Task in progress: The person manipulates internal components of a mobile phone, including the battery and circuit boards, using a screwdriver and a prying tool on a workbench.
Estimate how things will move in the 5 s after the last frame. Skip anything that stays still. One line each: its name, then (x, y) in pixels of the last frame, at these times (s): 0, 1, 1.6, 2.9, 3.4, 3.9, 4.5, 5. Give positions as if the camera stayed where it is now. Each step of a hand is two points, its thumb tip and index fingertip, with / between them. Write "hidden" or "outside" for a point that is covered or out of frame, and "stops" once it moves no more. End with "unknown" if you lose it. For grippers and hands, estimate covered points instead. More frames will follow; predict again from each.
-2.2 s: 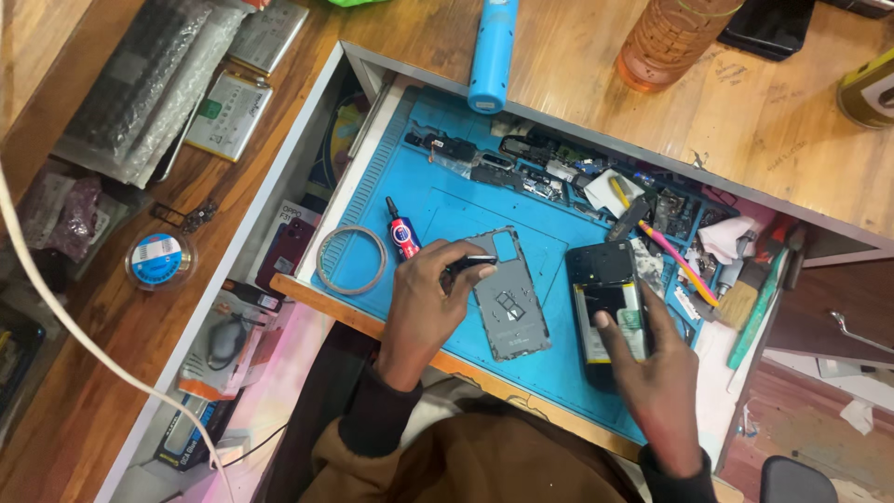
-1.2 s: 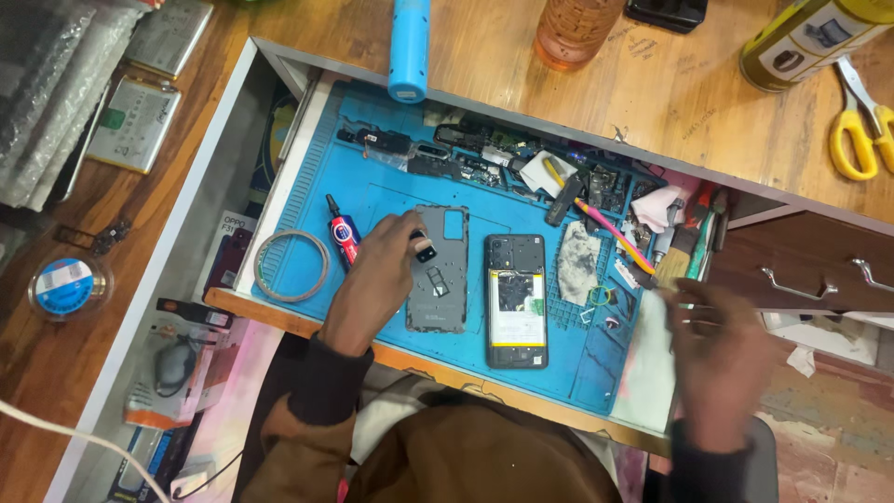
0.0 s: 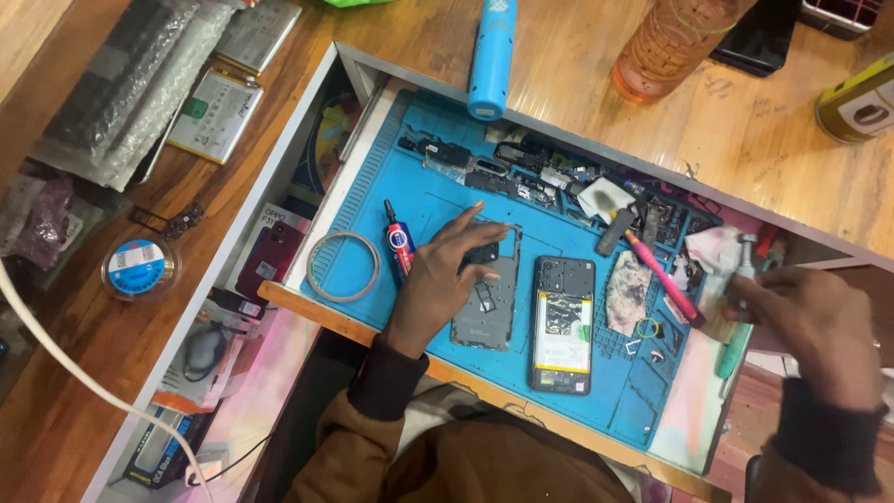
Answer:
silver precision screwdriver: (745, 265) (568, 226) (564, 231) (554, 264) (541, 275) (520, 266) (530, 255) (537, 260)
left hand: (492, 270)/(508, 227) (483, 265)/(498, 227) (479, 269)/(493, 229) (484, 275)/(491, 231) (485, 276)/(492, 235) (449, 267)/(474, 244) (453, 266)/(470, 241) (512, 303)/(494, 274)
right hand: (741, 284)/(753, 297) (559, 234)/(571, 212) (558, 235)/(569, 216) (543, 277)/(567, 215) (530, 289)/(550, 227) (511, 282)/(525, 221) (522, 265)/(546, 205) (537, 263)/(564, 209)

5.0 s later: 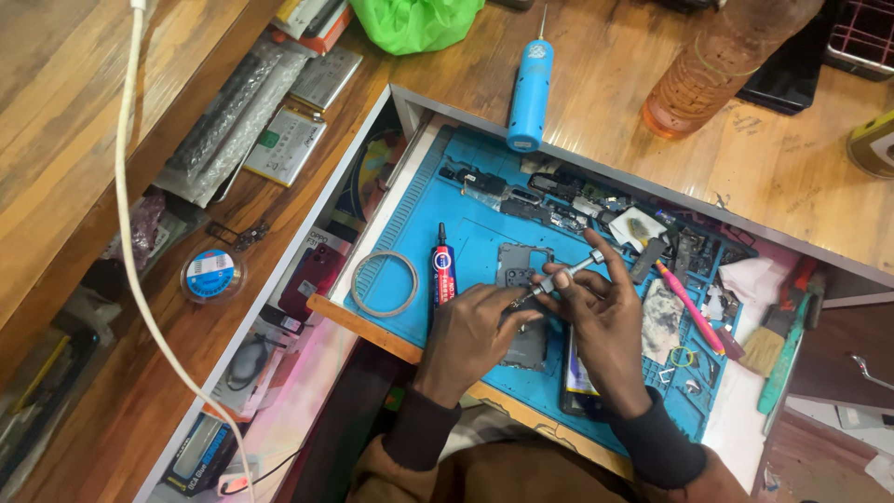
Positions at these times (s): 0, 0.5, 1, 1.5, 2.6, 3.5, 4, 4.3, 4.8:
silver precision screwdriver: (562, 277) (573, 274) (576, 276) (578, 275) (588, 275) (636, 279) (674, 302) stops
left hand: (537, 315)/(521, 289) (526, 305)/(523, 295) (526, 308)/(530, 291) (525, 309)/(529, 296) (524, 310)/(530, 290) (522, 314)/(530, 297) (562, 337)/(577, 331) stops
right hand: (561, 278)/(587, 230) (573, 274)/(600, 231) (577, 276)/(605, 232) (579, 276)/(607, 233) (588, 274)/(619, 234) (639, 277)/(666, 242) (669, 304)/(707, 269) stops

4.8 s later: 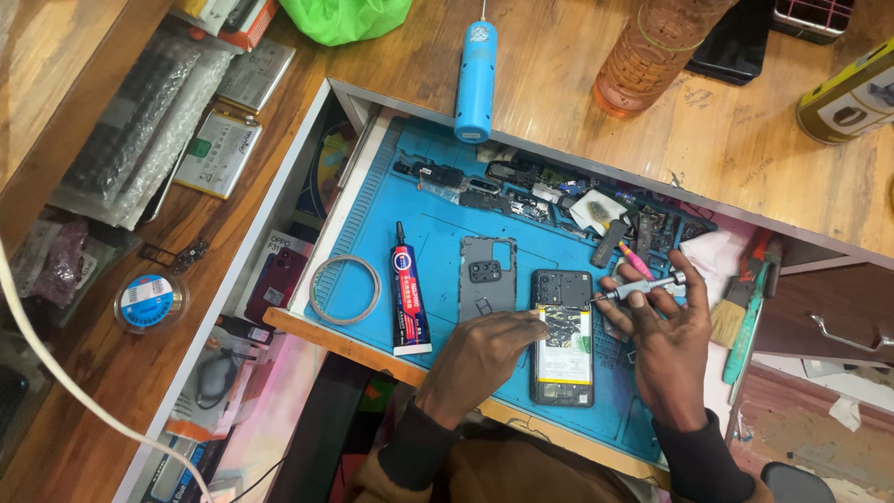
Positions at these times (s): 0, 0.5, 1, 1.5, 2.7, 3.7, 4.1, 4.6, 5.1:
silver precision screwdriver: (638, 288) (638, 287) (638, 291) (640, 289) (615, 295) (600, 294) (611, 290) (602, 292) (616, 300)
right hand: (633, 295)/(668, 251) (630, 291)/(670, 254) (633, 295)/(672, 255) (634, 296)/(676, 251) (622, 316)/(612, 278) (614, 318)/(606, 281) (616, 312)/(614, 272) (608, 306)/(606, 269) (599, 306)/(646, 256)

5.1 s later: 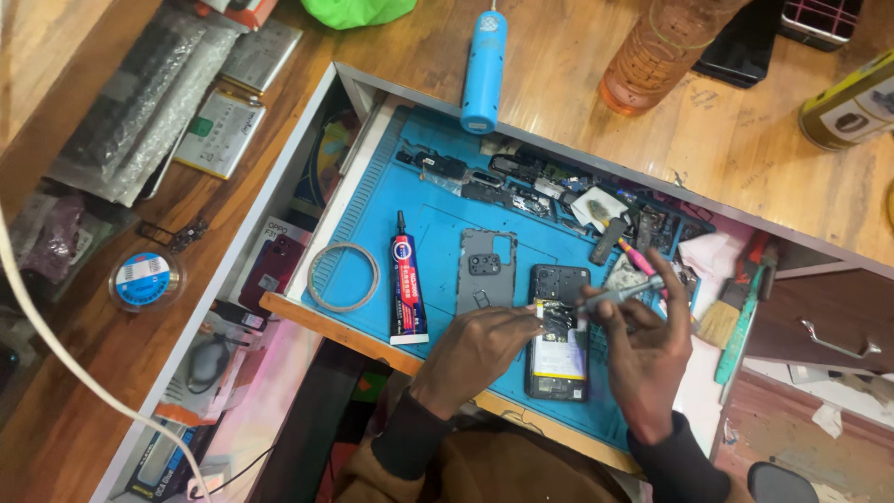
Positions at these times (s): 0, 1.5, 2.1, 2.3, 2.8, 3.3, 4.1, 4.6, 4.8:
silver precision screwdriver: (619, 295) (612, 275) (610, 276) (610, 275) (612, 277) (611, 278) (612, 279) (576, 294) (567, 296)
right hand: (602, 300)/(651, 252) (599, 277)/(644, 230) (596, 282)/(642, 232) (597, 283)/(642, 233) (600, 283)/(645, 233) (599, 285)/(644, 234) (599, 287)/(646, 236) (586, 313)/(579, 273) (583, 315)/(570, 287)

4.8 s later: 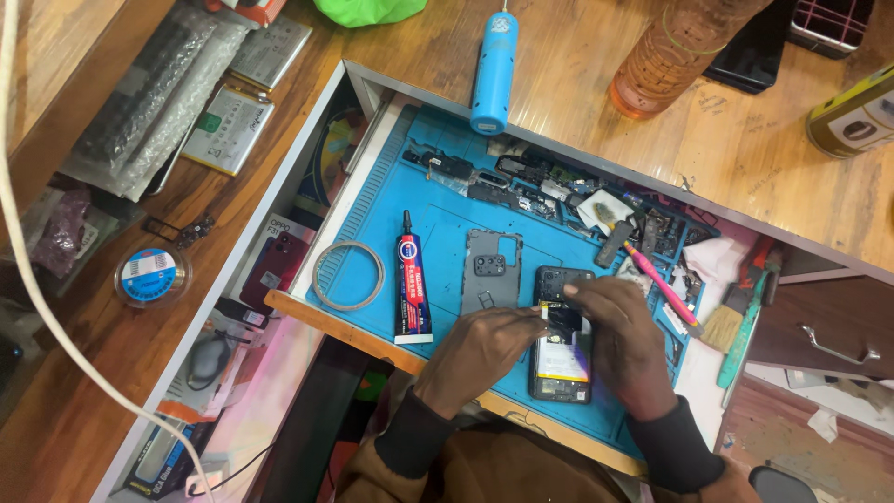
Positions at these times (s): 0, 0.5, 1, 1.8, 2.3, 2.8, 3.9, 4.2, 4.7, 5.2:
silver precision screwdriver: (573, 295) (584, 291) (592, 288) (592, 285) (602, 281) (595, 294) (593, 272) (595, 273) (595, 272) (586, 274)
right hand: (589, 314)/(576, 286) (590, 303)/(577, 270) (601, 301)/(588, 267) (594, 301)/(581, 267) (589, 290)/(634, 238) (584, 302)/(632, 250) (580, 276)/(624, 231) (582, 279)/(626, 231) (582, 281)/(625, 231) (574, 285)/(618, 232)

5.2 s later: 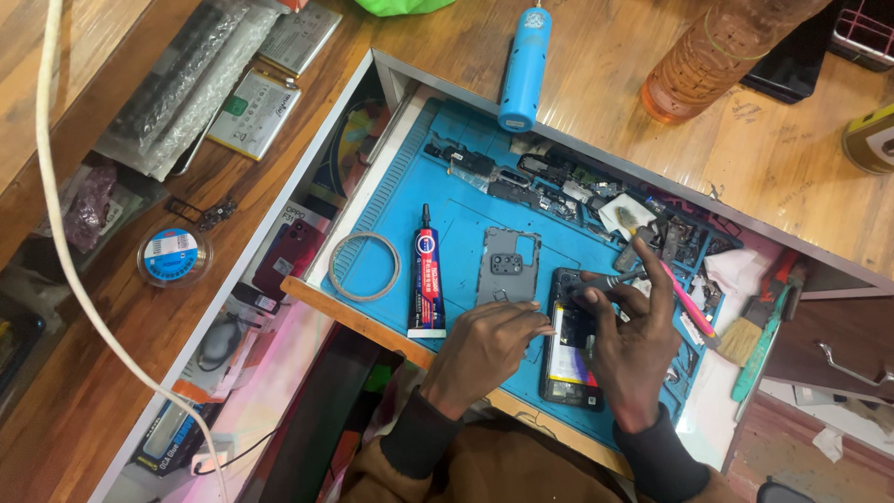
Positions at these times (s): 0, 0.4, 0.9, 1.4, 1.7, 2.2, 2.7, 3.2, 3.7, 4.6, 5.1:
silver precision screwdriver: (603, 282) (604, 283) (594, 288) (575, 290) (575, 290) (573, 286) (567, 293) (575, 289) (606, 290) (604, 297) (623, 246)
right hand: (591, 292)/(639, 241) (590, 293)/(639, 241) (585, 298)/(609, 253) (596, 308)/(574, 273) (597, 307)/(569, 273) (580, 304)/(572, 265) (591, 301)/(566, 267) (592, 301)/(574, 261) (597, 295)/(641, 241) (596, 305)/(640, 250) (609, 247)/(654, 203)

